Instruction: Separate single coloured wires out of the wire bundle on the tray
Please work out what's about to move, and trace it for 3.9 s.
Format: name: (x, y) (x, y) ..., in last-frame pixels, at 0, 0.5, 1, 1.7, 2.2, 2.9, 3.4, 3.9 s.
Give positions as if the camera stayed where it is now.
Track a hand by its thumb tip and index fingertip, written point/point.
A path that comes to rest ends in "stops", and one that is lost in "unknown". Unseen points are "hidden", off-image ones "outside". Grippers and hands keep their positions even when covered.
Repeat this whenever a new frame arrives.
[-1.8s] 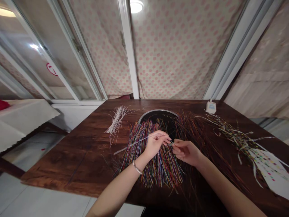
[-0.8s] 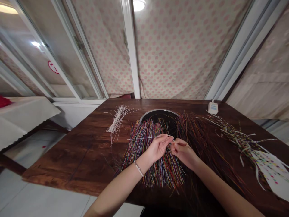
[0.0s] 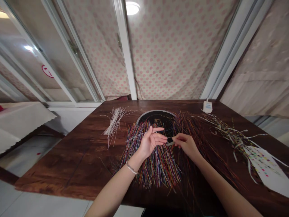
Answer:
white wire: (150, 132) (158, 134) (151, 129) (138, 120) (147, 132) (147, 121) (111, 118) hidden
left hand: (155, 128)/(165, 131) (156, 128)/(158, 138) (149, 125)/(148, 135) (137, 120)/(139, 128) (161, 131)/(163, 142) (155, 126)/(157, 124) (111, 122)/(110, 124) (141, 130)/(141, 130)
right hand: (174, 138)/(175, 141) (186, 134)/(186, 137) (184, 142)/(185, 144) (216, 127)/(215, 127) (169, 147)/(168, 148) (170, 142)/(167, 143) (191, 135)/(189, 134) (172, 145)/(172, 147)

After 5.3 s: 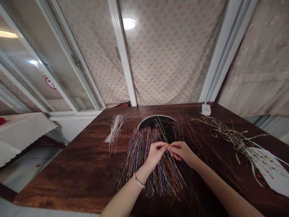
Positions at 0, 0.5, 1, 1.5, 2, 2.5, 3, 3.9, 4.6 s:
left hand: (168, 145)/(170, 147) (168, 145)/(170, 147) (168, 146)/(170, 148) (165, 145)/(167, 146) (167, 147)/(165, 146) (167, 144)/(167, 143) (168, 145)/(169, 146) (168, 145)/(168, 146) (166, 141)/(166, 142)
right hand: (168, 148)/(169, 152) (169, 148)/(169, 151) (168, 149)/(169, 152) (171, 149)/(170, 150) (170, 151)/(170, 152) (169, 148)/(169, 150) (168, 148)/(168, 150) (168, 148)/(169, 147) (171, 145)/(172, 141)

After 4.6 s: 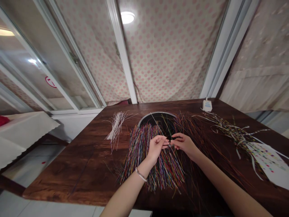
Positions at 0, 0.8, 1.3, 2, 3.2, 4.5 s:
white wire: (164, 136) (133, 121) (113, 128) hidden hidden hidden
yellow wire: (172, 139) (178, 134) (183, 134) hidden hidden hidden
left hand: (167, 138)/(167, 139) (134, 122)/(135, 122) (113, 127)/(113, 126) (168, 151)/(170, 145) (165, 150)/(168, 147) (163, 152)/(170, 146)
right hand: (171, 141)/(172, 138) (180, 134)/(180, 131) (185, 137)/(184, 135) (176, 148)/(173, 146) (192, 139)/(191, 137) (182, 142)/(184, 144)

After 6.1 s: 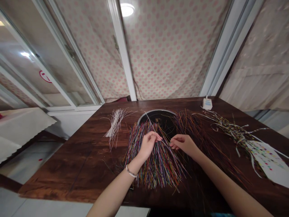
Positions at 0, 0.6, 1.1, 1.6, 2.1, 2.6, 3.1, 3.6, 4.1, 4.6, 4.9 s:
white wire: (158, 137) (114, 120) hidden hidden hidden hidden hidden hidden hidden hidden hidden
small bunch of coloured wires: hidden hidden (170, 145) (174, 142) (182, 135) (169, 141) (168, 141) (173, 140) (176, 139) (168, 141) (170, 141)
left hand: (156, 134)/(159, 138) (114, 120)/(113, 122) (165, 145)/(166, 138) (170, 150)/(172, 147) (169, 150)/(171, 147) (165, 138)/(165, 135) (168, 140)/(163, 135) (166, 139)/(164, 137) (165, 139)/(165, 134) (167, 139)/(169, 141) (160, 135)/(161, 135)
right hand: (171, 141)/(171, 143) (183, 136)/(183, 138) (172, 146)/(173, 144) (177, 144)/(177, 146) (182, 136)/(182, 137) (170, 143)/(171, 145) (168, 143)/(170, 146) (173, 139)/(174, 142) (176, 137)/(177, 140) (168, 144)/(170, 148) (169, 141)/(169, 143)

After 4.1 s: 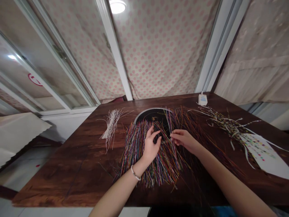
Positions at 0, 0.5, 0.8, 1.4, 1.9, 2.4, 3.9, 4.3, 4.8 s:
small bunch of coloured wires: (172, 136) (164, 139) stops
left hand: (161, 137)/(161, 132) (163, 137)/(165, 139) (156, 133)/(157, 133) (160, 134)/(157, 127) (164, 138)/(166, 140) stops
right hand: (172, 134)/(173, 137) (164, 142)/(166, 146) (165, 139)/(165, 140) (164, 141)/(165, 141) (164, 142)/(164, 144) (165, 142)/(165, 144) (165, 141)/(166, 144) stops

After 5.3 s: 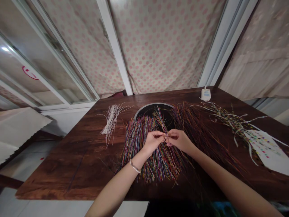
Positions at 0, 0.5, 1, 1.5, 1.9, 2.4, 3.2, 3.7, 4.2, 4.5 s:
small bunch of coloured wires: (167, 136) (166, 137) (166, 136) (167, 139) (168, 140) (170, 141) (181, 124) hidden hidden hidden
white wire: hidden hidden hidden (159, 131) (155, 128) (146, 124) (159, 132) (154, 129) (153, 128) (154, 131)
left hand: (167, 136)/(167, 136) (167, 136)/(167, 136) (165, 135)/(166, 136) (161, 132)/(162, 132) (157, 130)/(157, 130) (147, 126)/(147, 125) (161, 132)/(161, 133) (157, 129)/(157, 130) (157, 129)/(156, 131) (159, 132)/(158, 133)
right hand: (166, 139)/(167, 138) (166, 138)/(166, 138) (167, 141)/(167, 138) (171, 145)/(167, 142) (171, 147)/(169, 145) (170, 146)/(170, 144) (182, 126)/(181, 126) (168, 139)/(166, 142) (174, 137)/(175, 140) (175, 137)/(177, 139)

